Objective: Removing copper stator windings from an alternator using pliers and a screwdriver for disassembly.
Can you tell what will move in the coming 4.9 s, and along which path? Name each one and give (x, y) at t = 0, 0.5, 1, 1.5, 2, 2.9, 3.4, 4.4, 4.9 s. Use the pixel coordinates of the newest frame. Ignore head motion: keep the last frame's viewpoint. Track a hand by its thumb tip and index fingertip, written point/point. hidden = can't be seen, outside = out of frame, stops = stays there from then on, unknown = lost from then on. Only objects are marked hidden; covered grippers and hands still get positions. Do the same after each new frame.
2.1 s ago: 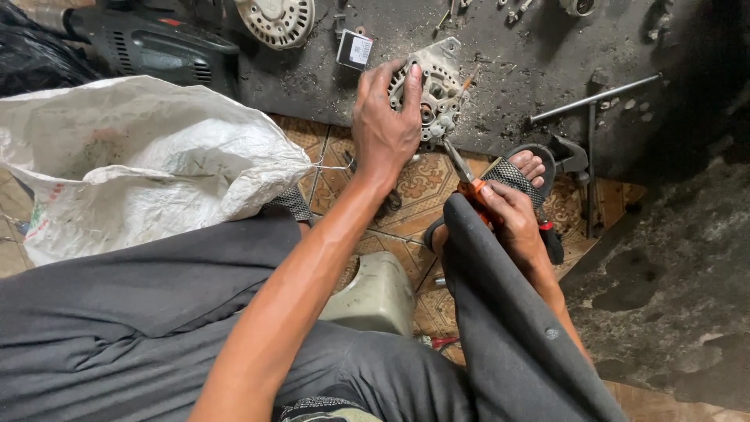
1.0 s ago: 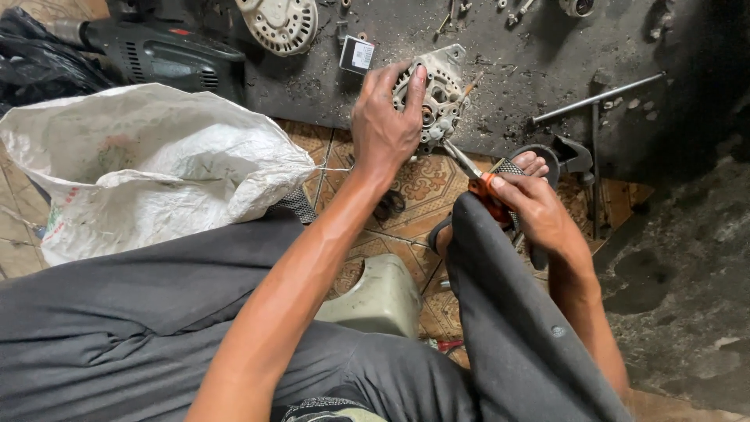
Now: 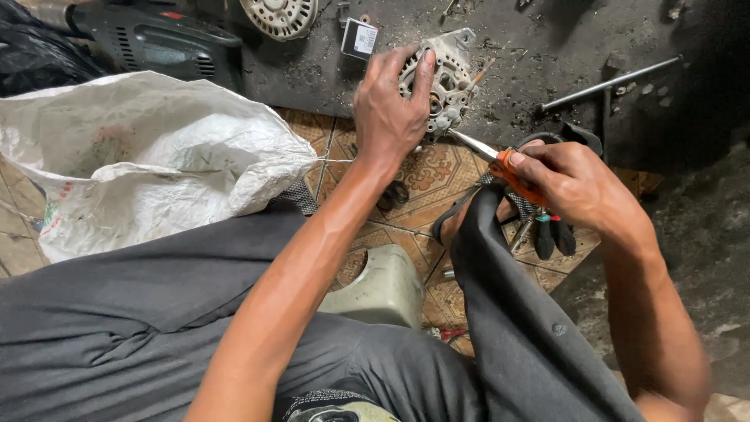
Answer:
orange-handled needle-nose pliers: (502, 162) (504, 162) (506, 159) (503, 172) (504, 175) stops
alternator with mounting ears: (441, 82) (441, 83) (441, 83) (440, 85) (441, 87) (441, 87) (440, 87) (435, 87) (425, 86)
left hand: (429, 62)/(420, 48) (430, 64)/(420, 49) (431, 65)/(420, 50) (430, 65)/(419, 50) (429, 65)/(417, 52) (428, 65)/(416, 52) (426, 65)/(416, 53) (396, 69)/(407, 66) (376, 84)/(391, 61)
right hand: (518, 162)/(518, 185) (523, 159)/(517, 174) (522, 155)/(524, 183) (517, 177)/(526, 192) (515, 183)/(530, 200) (504, 183)/(524, 185) (505, 185)/(521, 181) (503, 186)/(522, 188) (504, 189)/(517, 188)

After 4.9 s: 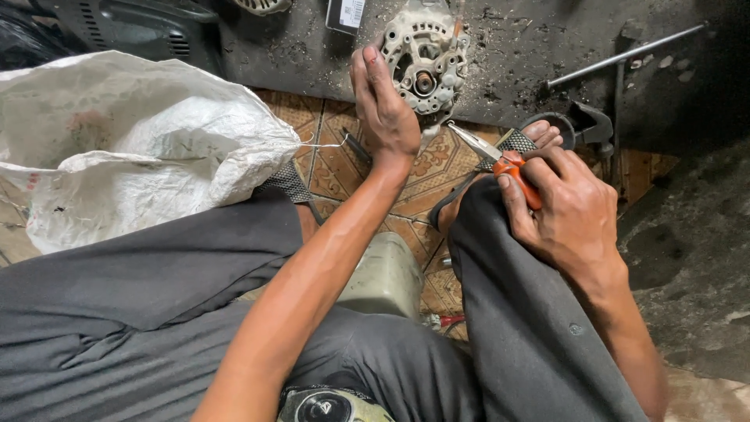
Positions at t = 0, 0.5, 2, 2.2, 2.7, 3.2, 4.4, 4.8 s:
orange-handled needle-nose pliers: (505, 163) (502, 162) (510, 154) (511, 154) (522, 129) (495, 171) (522, 121) (524, 118)
left hand: (371, 61)/(388, 36) (372, 62)/(386, 36) (383, 56)/(399, 54) (385, 56)/(402, 54) (384, 58)/(400, 59) (407, 27)/(385, 3) (390, 47)/(389, 43) (390, 48)/(389, 42)
right hand: (509, 175)/(523, 173) (505, 174)/(520, 174) (514, 166)/(528, 167) (514, 165)/(527, 164) (527, 135)/(537, 158) (506, 181)/(503, 177) (536, 126)/(578, 155) (532, 125)/(573, 148)

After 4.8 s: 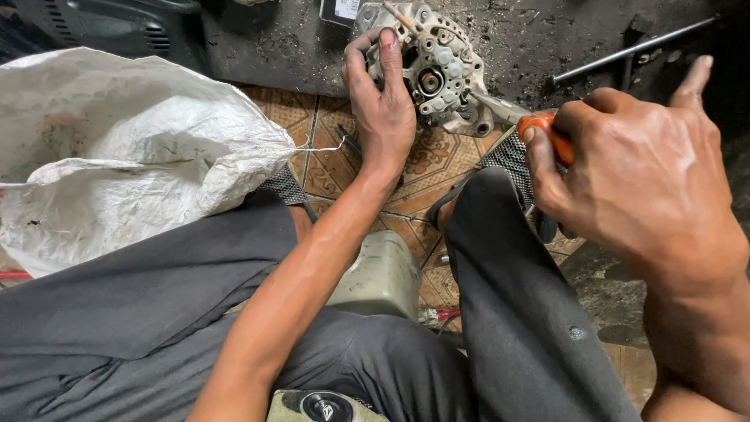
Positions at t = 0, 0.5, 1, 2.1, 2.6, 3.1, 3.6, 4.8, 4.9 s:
orange-handled needle-nose pliers: (533, 123) (541, 131) (535, 122) (586, 128) (585, 158) (507, 162) (502, 153) (502, 142) (504, 153)
left hand: (391, 48)/(388, 37) (393, 50)/(391, 39) (394, 49)/(391, 36) (396, 49)/(392, 38) (401, 36)/(379, 6) (453, 29)/(422, 19) (435, 32)/(397, 28) (463, 31)/outside (462, 31)/(431, 4)
right hand: (542, 131)/(584, 156) (551, 135)/(595, 169) (545, 129)/(588, 154) (599, 134)/(619, 144) (601, 172)/(609, 161) (512, 176)/(517, 174) (516, 163)/(505, 168) (510, 157)/(505, 156) (514, 168)/(509, 169)

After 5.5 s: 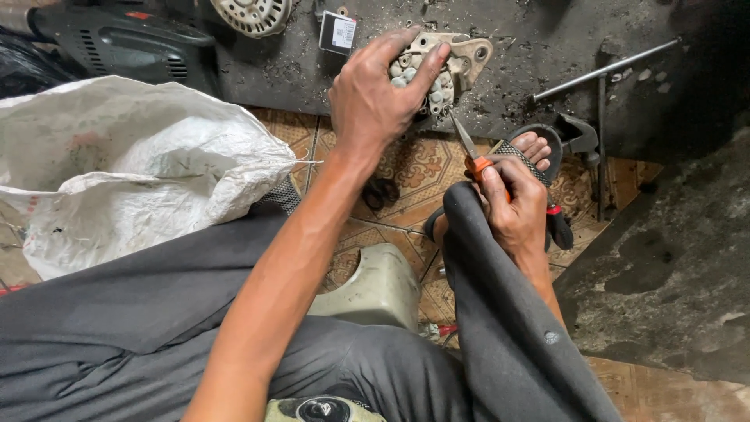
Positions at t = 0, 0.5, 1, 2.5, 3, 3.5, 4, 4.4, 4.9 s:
orange-handled needle-nose pliers: (477, 164) (474, 165) (475, 161) (478, 158) (477, 157) (481, 157) (475, 158) (474, 154) (488, 144)
left hand: (444, 57)/(417, 33) (447, 5)/(425, 36) (493, 14)/(436, 64) (496, 10)/(440, 58) (494, 10)/(439, 60) (499, 14)/(439, 59) (504, 12)/(442, 52) (501, 11)/(442, 52) (509, 14)/(445, 45)
right hand: (489, 174)/(478, 170) (487, 172)/(472, 174) (489, 164)/(468, 169) (492, 166)/(470, 165) (490, 163)/(472, 171) (484, 166)/(483, 160) (484, 168)/(473, 162) (480, 163)/(472, 158) (485, 156)/(493, 149)

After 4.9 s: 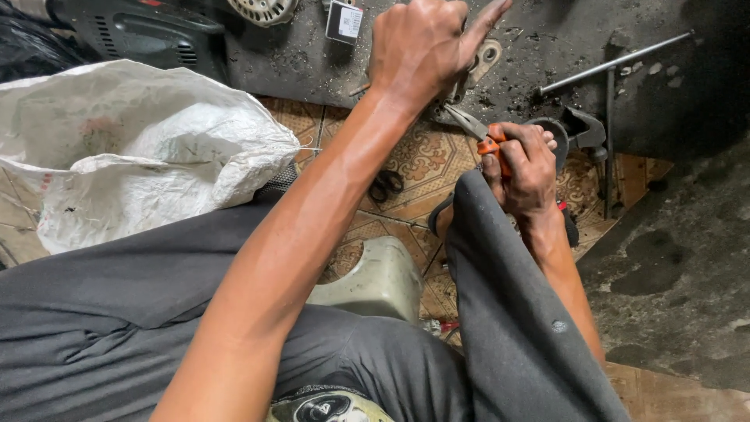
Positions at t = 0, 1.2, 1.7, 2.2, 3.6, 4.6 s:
orange-handled needle-nose pliers: (489, 140) (475, 154) (471, 154) (482, 154) (495, 148) (497, 148)
alternator with mounting ears: (430, 70) (427, 62) (427, 60) (427, 63) (420, 75) (414, 78)
left hand: (508, 7)/(446, 38) outside outside/(449, 11) outside/(442, 35) (493, 7)/(446, 46) (484, 15)/(448, 48)
right hand: (485, 151)/(494, 145) (500, 163)/(474, 159) (490, 160)/(459, 166) (485, 170)/(484, 162) (510, 155)/(515, 158) (501, 159)/(545, 174)

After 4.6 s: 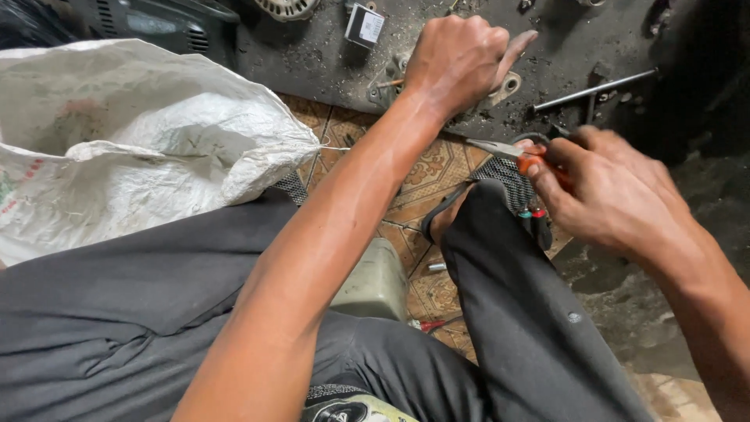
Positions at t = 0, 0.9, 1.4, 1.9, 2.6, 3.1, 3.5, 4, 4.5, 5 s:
orange-handled needle-nose pliers: (526, 157) (503, 139) (505, 137) (506, 139) (500, 135) (493, 129) (484, 128) (478, 130) (499, 130) (490, 131)
right hand: (533, 168)/(567, 184) (511, 142)/(529, 132) (524, 146)/(535, 139) (538, 151)/(536, 127) (514, 142)/(545, 143) (512, 132)/(528, 127) (501, 130)/(520, 118) (527, 133)/(531, 128) (511, 133)/(530, 118) (520, 130)/(514, 109)

